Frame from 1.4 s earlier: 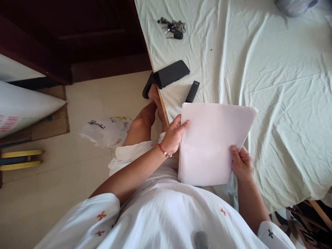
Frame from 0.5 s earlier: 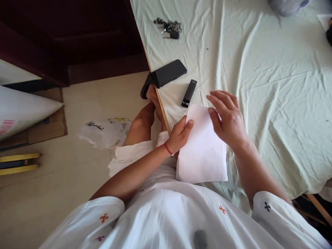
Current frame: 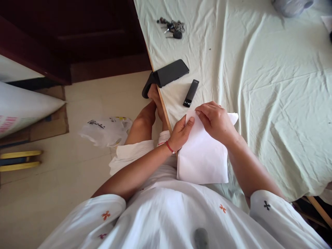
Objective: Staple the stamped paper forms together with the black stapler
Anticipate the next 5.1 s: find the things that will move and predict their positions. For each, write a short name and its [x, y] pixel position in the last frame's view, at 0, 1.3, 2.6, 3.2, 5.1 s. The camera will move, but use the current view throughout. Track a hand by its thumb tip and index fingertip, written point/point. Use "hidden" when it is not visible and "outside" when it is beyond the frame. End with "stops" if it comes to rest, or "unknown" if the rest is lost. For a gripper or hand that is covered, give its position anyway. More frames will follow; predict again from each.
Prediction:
stack of stamped paper forms: [204, 149] [198, 140] [197, 141] [186, 140] [182, 157]
left hand: [194, 117]/[198, 119] [182, 101]/[181, 106] [189, 99]/[193, 100] [171, 152]/[176, 153] [163, 163]/[168, 158]
right hand: [198, 111]/[194, 115] [201, 104]/[199, 108] [202, 105]/[200, 109] [194, 97]/[193, 102] [232, 151]/[233, 146]

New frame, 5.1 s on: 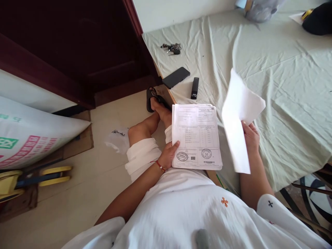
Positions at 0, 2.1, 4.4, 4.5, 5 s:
stack of stamped paper forms: [196, 136] [195, 135] [188, 134] [181, 129] [204, 137]
blank white paper sheets: [240, 118] hidden [221, 125] [215, 129] [209, 136]
left hand: [181, 141]/[184, 141] [185, 145]/[183, 141] [183, 143]/[184, 141] [184, 143]/[184, 141] [182, 147]/[183, 149]

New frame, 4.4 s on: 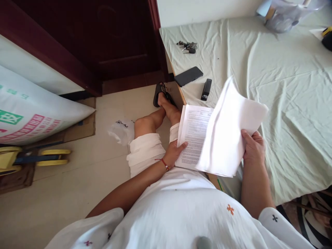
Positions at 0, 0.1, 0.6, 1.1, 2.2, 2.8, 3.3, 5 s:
stack of stamped paper forms: [194, 135] [188, 128] [210, 139] [211, 140] [212, 140] [212, 139] [210, 139] [205, 140]
blank white paper sheets: [229, 130] [222, 133] [215, 139] [214, 140] [215, 140] [215, 140] [213, 139] hidden
left hand: [189, 142]/[189, 141] [190, 142]/[189, 141] [187, 147]/[187, 149] [185, 139]/[186, 144] [186, 139]/[184, 146] [184, 138]/[185, 143] unknown
right hand: [244, 131]/[245, 130] [237, 131]/[239, 129] [229, 133]/[229, 131] [229, 133]/[229, 131] [231, 133]/[234, 137] [231, 133]/[233, 132] [228, 133]/[229, 133] unknown

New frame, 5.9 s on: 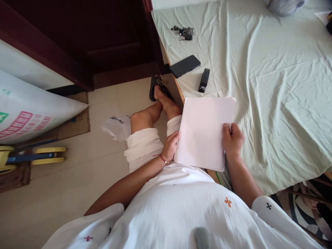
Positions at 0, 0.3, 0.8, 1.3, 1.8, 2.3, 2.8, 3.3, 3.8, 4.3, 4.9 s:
stack of stamped paper forms: [204, 133] [204, 133] [204, 133] [203, 133] [204, 133] [204, 133] [207, 133] [212, 129] [222, 120] [221, 125] [219, 126]
left hand: [183, 133]/[180, 140] [184, 134]/[182, 140] [184, 133]/[181, 141] [184, 133]/[181, 142] [185, 132]/[182, 141] [186, 133]/[187, 135] [191, 140]/[195, 146] [197, 137]/[199, 142] [198, 124]/[195, 130] [214, 96]/[211, 104] [211, 99]/[209, 108]
right hand: [226, 125]/[229, 135] [226, 125]/[229, 135] [225, 125]/[228, 134] [223, 127]/[227, 117] [229, 115]/[224, 110] [204, 101]/[202, 102] [203, 100]/[204, 105] [211, 95]/[209, 99] [225, 85]/[218, 91] [217, 86]/[211, 87] [214, 92]/[209, 94]

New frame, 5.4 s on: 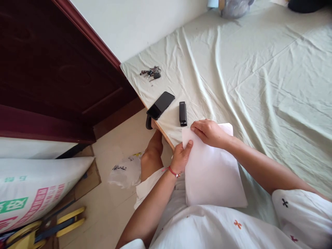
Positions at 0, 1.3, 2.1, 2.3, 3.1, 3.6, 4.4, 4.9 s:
stack of stamped paper forms: [212, 167] [205, 157] [209, 157] [209, 159] [209, 156] [211, 161] stops
left hand: [192, 139]/[197, 141] [179, 138]/[179, 129] [186, 129]/[181, 122] [189, 134]/[188, 132] [188, 138]/[192, 139] [195, 139]/[198, 143] [198, 140]/[198, 147] [198, 141]/[199, 147]
right hand: [192, 128]/[194, 134] [216, 140]/[216, 145] [222, 136]/[221, 143] [222, 134]/[219, 132] [221, 116]/[221, 121] [197, 124]/[188, 116] [192, 124]/[186, 126] [191, 126]/[191, 128]

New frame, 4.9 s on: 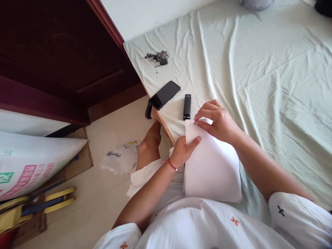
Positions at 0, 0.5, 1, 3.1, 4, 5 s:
stack of stamped paper forms: [212, 163] [212, 163] [211, 162] [213, 152] [217, 153] [220, 153]
left hand: [201, 137]/[200, 144] [198, 135]/[200, 130] [195, 133]/[200, 127] [185, 134]/[190, 129] [191, 127]/[190, 118] [202, 134]/[195, 120]
right hand: [196, 121]/[195, 123] [195, 119]/[192, 122] [194, 118]/[190, 121] [240, 133]/[232, 129] [230, 147]/[230, 150] [233, 137]/[235, 146]

